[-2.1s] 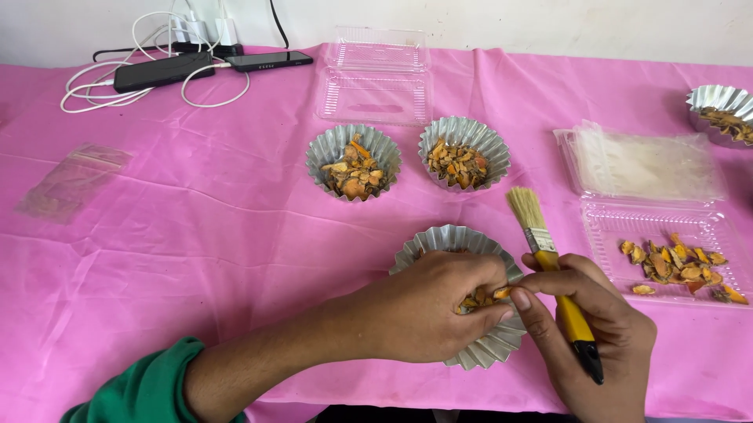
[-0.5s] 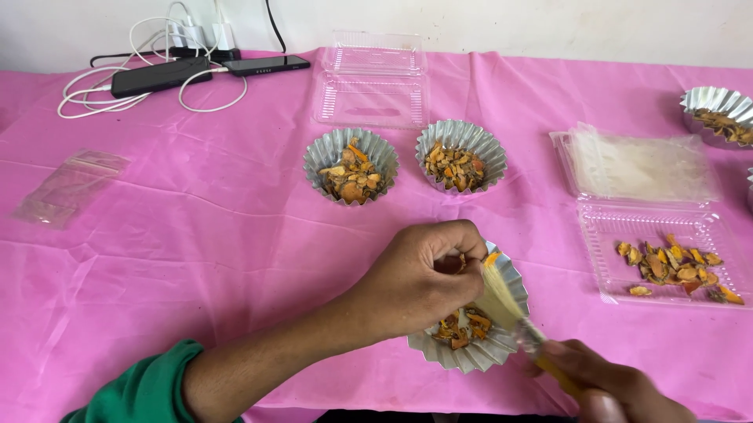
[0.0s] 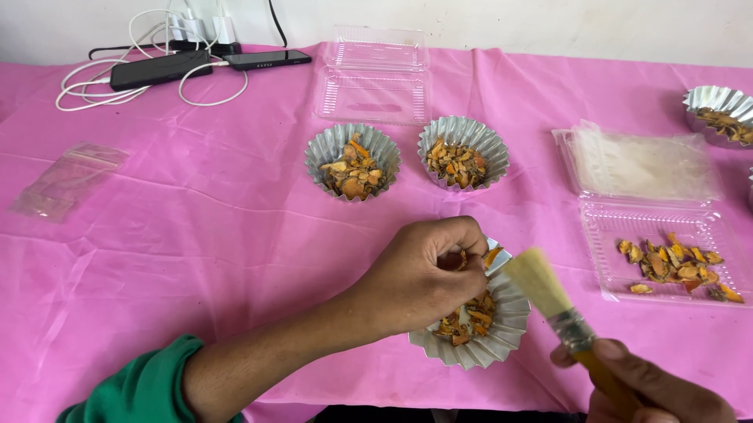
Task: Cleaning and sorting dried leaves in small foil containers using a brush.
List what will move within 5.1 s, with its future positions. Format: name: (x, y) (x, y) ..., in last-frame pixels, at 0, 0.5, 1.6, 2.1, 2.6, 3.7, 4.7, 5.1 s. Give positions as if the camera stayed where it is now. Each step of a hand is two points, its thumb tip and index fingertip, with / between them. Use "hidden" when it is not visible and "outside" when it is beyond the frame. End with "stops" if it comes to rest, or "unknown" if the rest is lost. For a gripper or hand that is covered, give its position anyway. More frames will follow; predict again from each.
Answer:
yellow-handled paintbrush: (555, 352) (566, 345) (549, 284) (547, 286) (554, 346) (569, 357) (655, 280) (737, 283)
dried orange slice: (492, 255) (487, 252) (512, 280) (503, 278) hidden (488, 257) (618, 274) hidden
left hand: (470, 278)/(472, 278) (470, 273)/(465, 276) (499, 283)/(495, 294) (483, 299)/(476, 294) (476, 279)/(474, 282) (469, 281)/(472, 280) (483, 279)/(478, 288) (458, 260)/(440, 279)

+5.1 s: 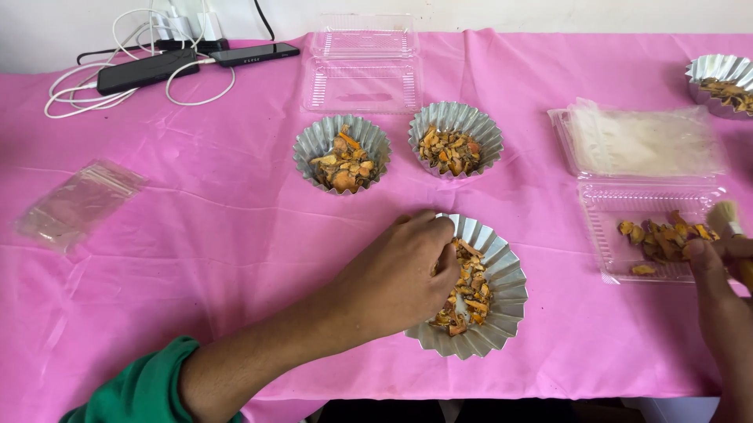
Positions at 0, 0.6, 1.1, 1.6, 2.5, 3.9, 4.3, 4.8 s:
yellow-handled paintbrush: (741, 261) (729, 277) (719, 276) (711, 274) (710, 277) (564, 281) (545, 286) (602, 331)
dried orange slice: hidden hidden hidden hidden hidden (513, 270) (500, 263) (485, 249)
left hand: (448, 250)/(431, 269) (480, 294)/(453, 304) (466, 291)/(448, 304) (456, 269)/(437, 281) (469, 285)/(453, 301) (504, 277)/(495, 291) (491, 273)/(482, 286) (475, 266)/(470, 270)
right hand: (700, 244)/(710, 252) (699, 279)/(699, 269) (691, 278)/(684, 272) (687, 281)/(681, 273) (686, 280)/(678, 274) (527, 278)/(531, 273) (507, 276)/(510, 274) (609, 349)/(607, 305)

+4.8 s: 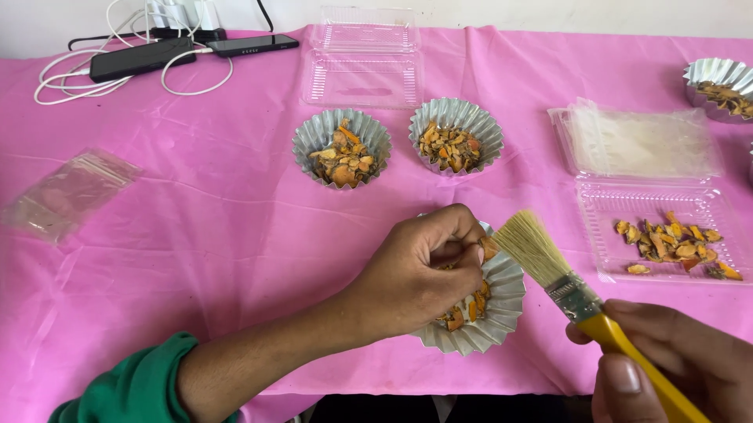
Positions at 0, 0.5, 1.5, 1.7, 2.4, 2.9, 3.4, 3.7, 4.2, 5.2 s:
yellow-handled paintbrush: (602, 330) (574, 328) (565, 343) (571, 326) (593, 335) (551, 331) (550, 344) (540, 338) (547, 276) (544, 277)
dried orange slice: (488, 247) (486, 243) (483, 234) (483, 236) (484, 243) (484, 242) (484, 241) (483, 236) (498, 261) (496, 273)
left hand: (477, 263)/(473, 267) (479, 259)/(475, 263) (472, 255)/(460, 258) (471, 267)/(464, 263) (473, 264)/(465, 264) (474, 262)/(461, 263) (474, 261)/(464, 263) (472, 262)/(461, 261) (486, 280)/(477, 281) (486, 272)/(474, 286)
right hand: (610, 347)/(608, 304) (584, 363)/(578, 317) (577, 371)/(552, 330) (583, 347)/(573, 313) (600, 357)/(578, 315) (565, 354)/(552, 319) (565, 360)/(555, 331) (548, 348)/(542, 327) (502, 275)/(502, 254) (510, 283)/(506, 268)

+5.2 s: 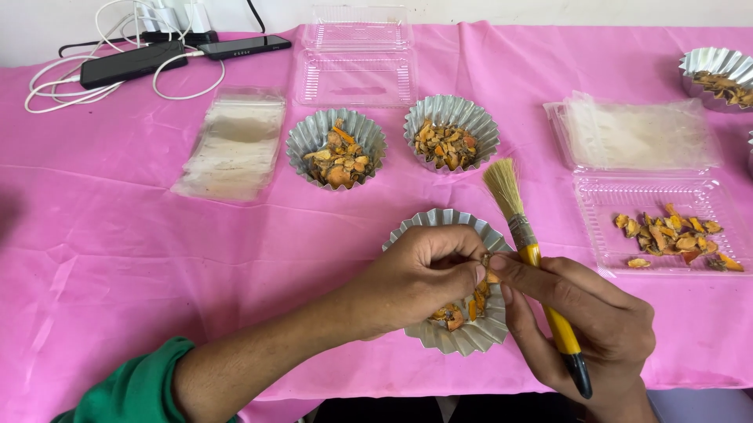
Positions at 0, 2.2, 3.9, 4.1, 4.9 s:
yellow-handled paintbrush: (539, 275) (562, 341) hidden hidden (739, 272)
left hand: (481, 272)/(468, 286) (474, 267)/(466, 279) (404, 286)/(422, 290) (409, 302)/(421, 310) (458, 274)/(449, 273)
right hand: (505, 282)/(500, 267) (585, 363)/(551, 346) unknown

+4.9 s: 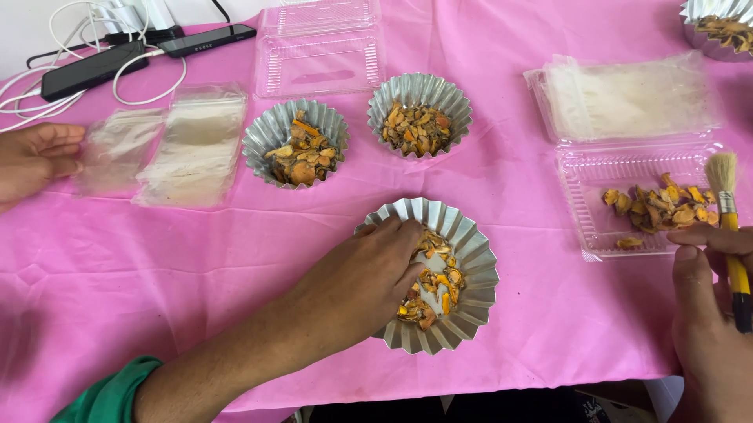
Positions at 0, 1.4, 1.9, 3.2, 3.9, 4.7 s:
yellow-handled paintbrush: (732, 244) (713, 241) (708, 240) (720, 264) (508, 243) (491, 245)
dried yellow-orange slice: hidden hidden hidden (445, 247) (445, 275) (447, 278)
left hand: (421, 266)/(412, 266) (433, 238)/(409, 262) (347, 272)/(383, 266) (431, 259)/(424, 269) (427, 282)/(426, 299) (439, 279)/(442, 305)
right hand: (692, 247)/(683, 234) (683, 252)/(669, 239) (680, 252)/(667, 242) (691, 295)/(659, 277) (463, 265)/(458, 264) (451, 266)/(452, 278)

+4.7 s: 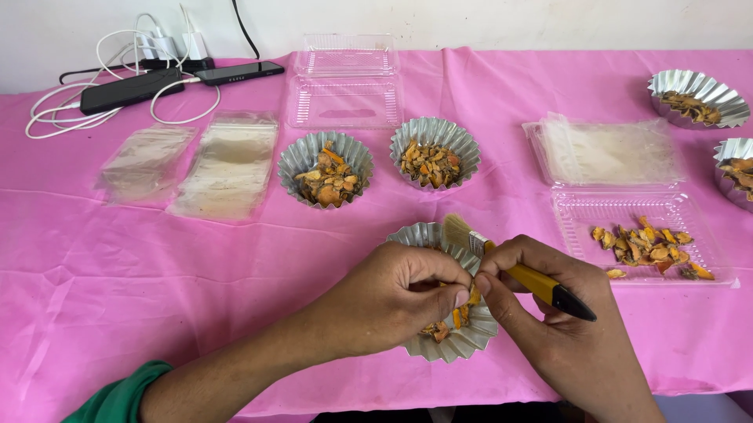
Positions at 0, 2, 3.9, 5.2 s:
yellow-handled paintbrush: (512, 264) hidden hidden (512, 309)
dried yellow-orange slice: (474, 291) (461, 245) (473, 274) (469, 289)
left hand: (468, 292)/(469, 315) (456, 253)/(465, 259) (463, 291)/(459, 297) (464, 297)/(465, 309)

